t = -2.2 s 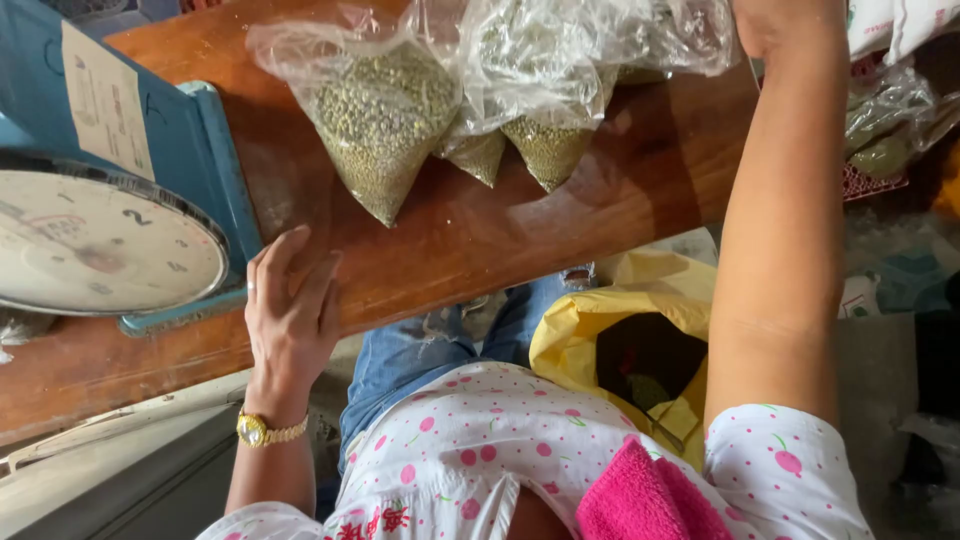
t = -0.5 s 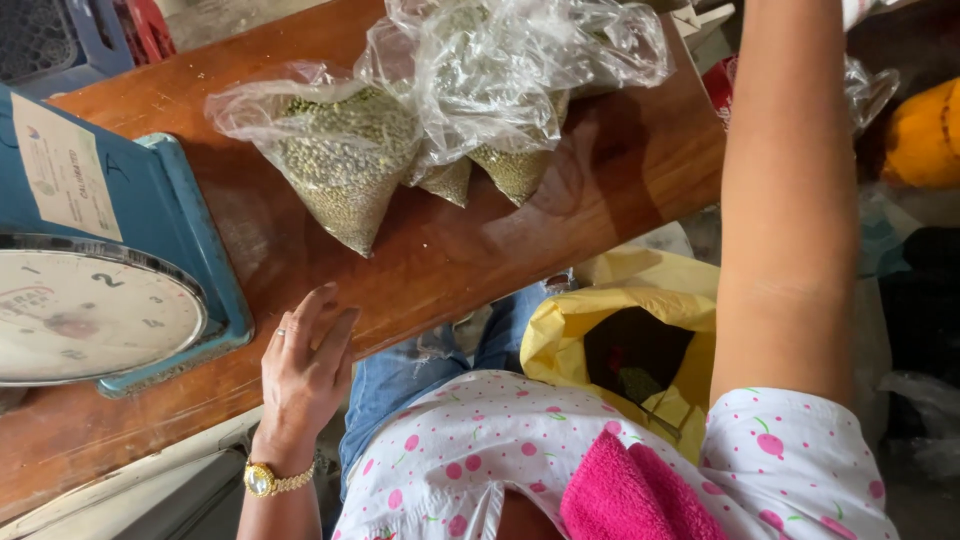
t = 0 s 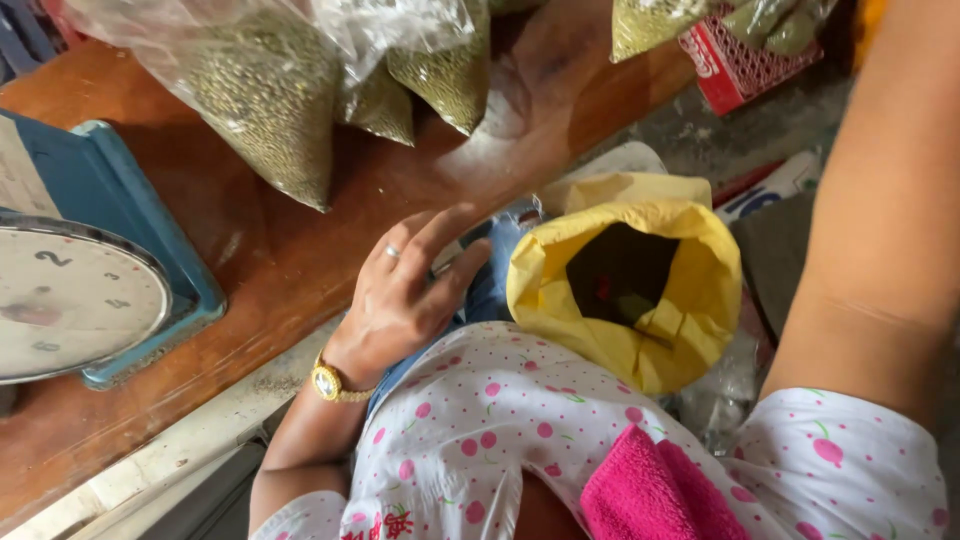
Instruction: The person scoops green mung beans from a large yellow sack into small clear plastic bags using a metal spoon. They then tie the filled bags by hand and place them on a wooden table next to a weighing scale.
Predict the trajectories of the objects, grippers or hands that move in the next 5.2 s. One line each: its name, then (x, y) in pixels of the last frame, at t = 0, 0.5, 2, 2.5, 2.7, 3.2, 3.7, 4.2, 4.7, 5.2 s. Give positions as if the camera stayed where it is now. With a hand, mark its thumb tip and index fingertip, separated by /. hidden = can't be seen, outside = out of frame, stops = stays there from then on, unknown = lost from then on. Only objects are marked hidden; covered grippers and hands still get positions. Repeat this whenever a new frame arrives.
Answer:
left hand: (464, 266)/(483, 245) (551, 282)/(567, 274) (628, 275)/(650, 241) (645, 272)/(657, 260) (625, 281)/(635, 263) (594, 303)/(604, 277) (595, 314)/(616, 287) (596, 298)/(604, 286) (608, 288)/(599, 278) (599, 286)/(599, 284)

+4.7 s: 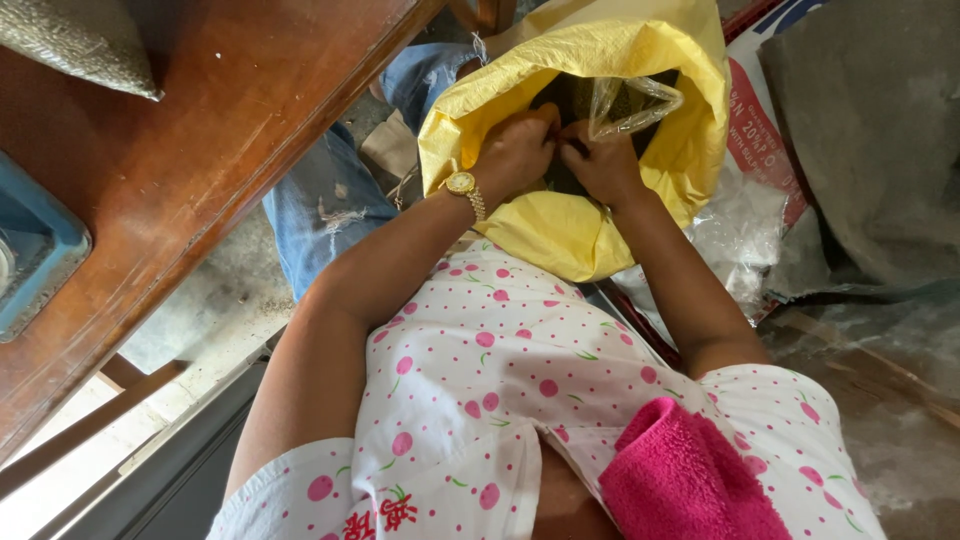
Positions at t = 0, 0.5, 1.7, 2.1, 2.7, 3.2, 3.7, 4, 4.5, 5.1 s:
left hand: (561, 133)/(553, 122) (550, 131)/(553, 130) (551, 131)/(558, 141) (545, 134)/(546, 138) (540, 141)/(548, 140) (551, 143)/(551, 141) (546, 140)/(550, 138) (552, 127)/(552, 128) (530, 133)/(541, 138) (546, 145)/(554, 143)
right hand: (564, 147)/(561, 133) (567, 145)/(560, 130) (554, 153)/(557, 139) (555, 149)/(554, 135) (551, 157)/(555, 146) (547, 153)/(559, 144) (553, 161)/(560, 162) (590, 151)/(592, 145) (753, 116)/(754, 93) (539, 164)/(553, 153)

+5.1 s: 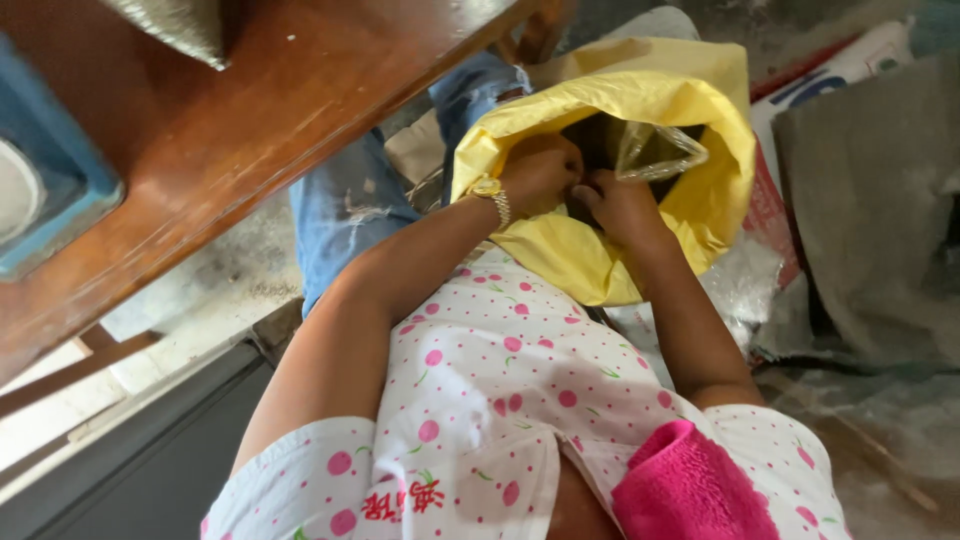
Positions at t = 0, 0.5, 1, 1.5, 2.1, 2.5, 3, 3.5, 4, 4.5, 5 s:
left hand: (584, 172)/(589, 172) (571, 174)/(583, 172) (572, 179)/(581, 176) (576, 164)/(578, 177) (579, 160)/(571, 168) (578, 144)/(580, 155) (586, 142)/(582, 128) (581, 149)/(587, 138) (582, 147)/(584, 143) (576, 144)/(573, 141) (587, 151)/(586, 146)
right hand: (570, 189)/(583, 182) (576, 186)/(584, 183) (572, 192)/(580, 187) (565, 196)/(571, 196) (572, 193)/(590, 192) (576, 182)/(585, 180) (581, 176)/(583, 157) (580, 161)/(586, 148) (580, 164)/(591, 150) (596, 186)/(593, 169) (585, 181)/(598, 159)

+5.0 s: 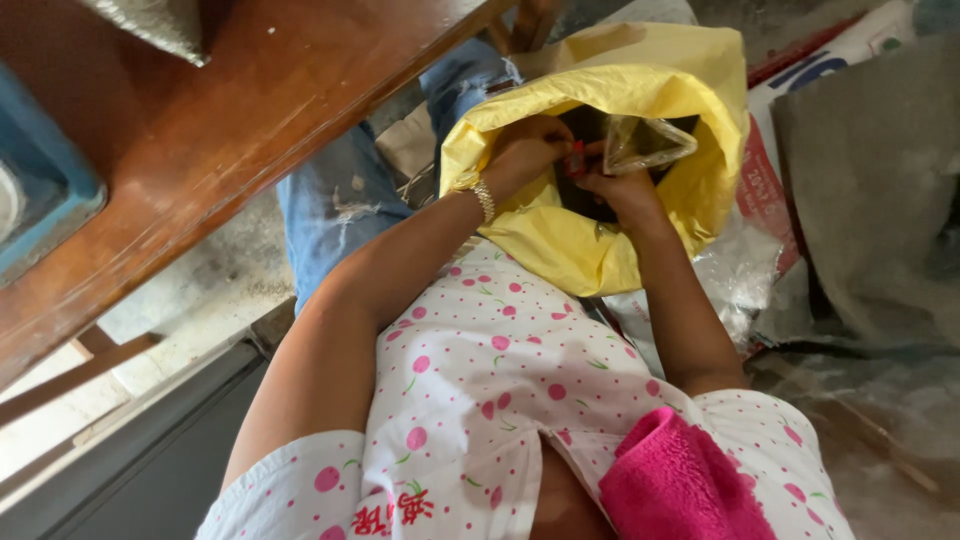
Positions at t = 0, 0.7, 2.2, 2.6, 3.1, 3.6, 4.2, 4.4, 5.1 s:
small red wrapper: (578, 153) (768, 212) hidden hidden hidden hidden hidden hidden hidden
left hand: (580, 146)/(579, 140) (568, 149)/(576, 146) (563, 165)/(567, 109) (571, 161)/(577, 107) (588, 158)/(617, 148) (617, 159)/(624, 145) (606, 149)/(626, 106) (596, 149)/(620, 104) (586, 143)/(606, 96)
right hand: (578, 176)/(590, 153) (756, 238)/(756, 233) (718, 269)/(696, 255) (847, 457)/(821, 462) (776, 509)/(743, 495) (675, 208)/(659, 184) (621, 231)/(620, 225) (632, 235)/(630, 213) (668, 191)/(666, 187)

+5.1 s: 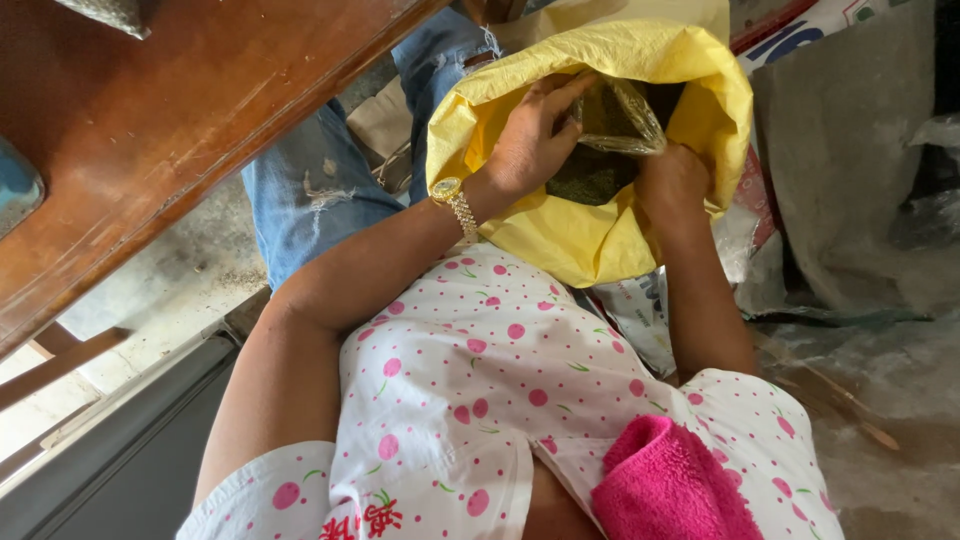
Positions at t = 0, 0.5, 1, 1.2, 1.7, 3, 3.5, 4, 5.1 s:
clear plastic bag of mung beans: (617, 117) (617, 118) (627, 119) (630, 116) stops
metal spoon: hidden (609, 170) (638, 203) (662, 178) (685, 113) (604, 174) (622, 184) (672, 181) (701, 142)
left hand: (571, 123)/(592, 72) (571, 128)/(597, 79) (578, 134)/(608, 92) (581, 143)/(611, 96) (588, 146)/(626, 86) (587, 139)/(618, 93) (587, 136)/(618, 100) (587, 141)/(616, 110) (609, 156)/(616, 151)
right hand: (653, 170)/(650, 166) (620, 203)/(618, 179) (689, 211)/(668, 200) (711, 198)/(692, 182) (722, 168)/(707, 144) (621, 212)/(601, 176) (666, 196)/(644, 185) (722, 202)/(700, 181) (743, 170)/(730, 153)

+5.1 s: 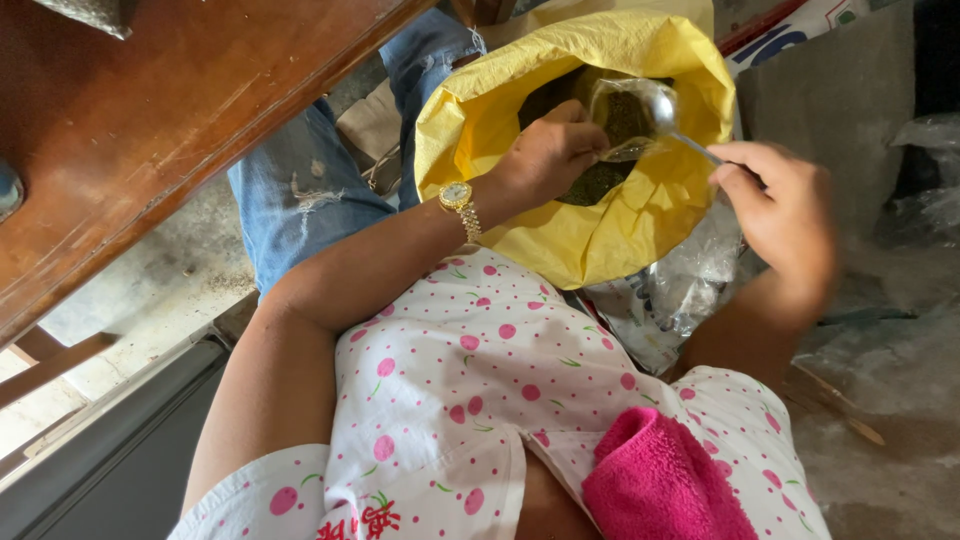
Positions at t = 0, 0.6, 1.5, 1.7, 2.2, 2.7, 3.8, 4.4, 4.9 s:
metal spoon: (687, 141) (625, 180) (602, 176) (605, 184) (661, 174) (642, 179) (592, 174) (628, 196) (664, 158)
left hand: (597, 155)/(603, 150) (588, 141)/(606, 106) (570, 132)/(601, 100) (569, 132)/(602, 102) (570, 140)/(599, 124) (570, 136)/(600, 116) (563, 137)/(596, 113) stops
right hand: (727, 168)/(715, 151) (662, 206)/(645, 200) (617, 197)/(601, 173) (647, 202)/(622, 183) (707, 202)/(689, 176) (711, 199)/(701, 183) (613, 200)/(592, 180) (677, 210)/(653, 194) (710, 183)/(689, 167)

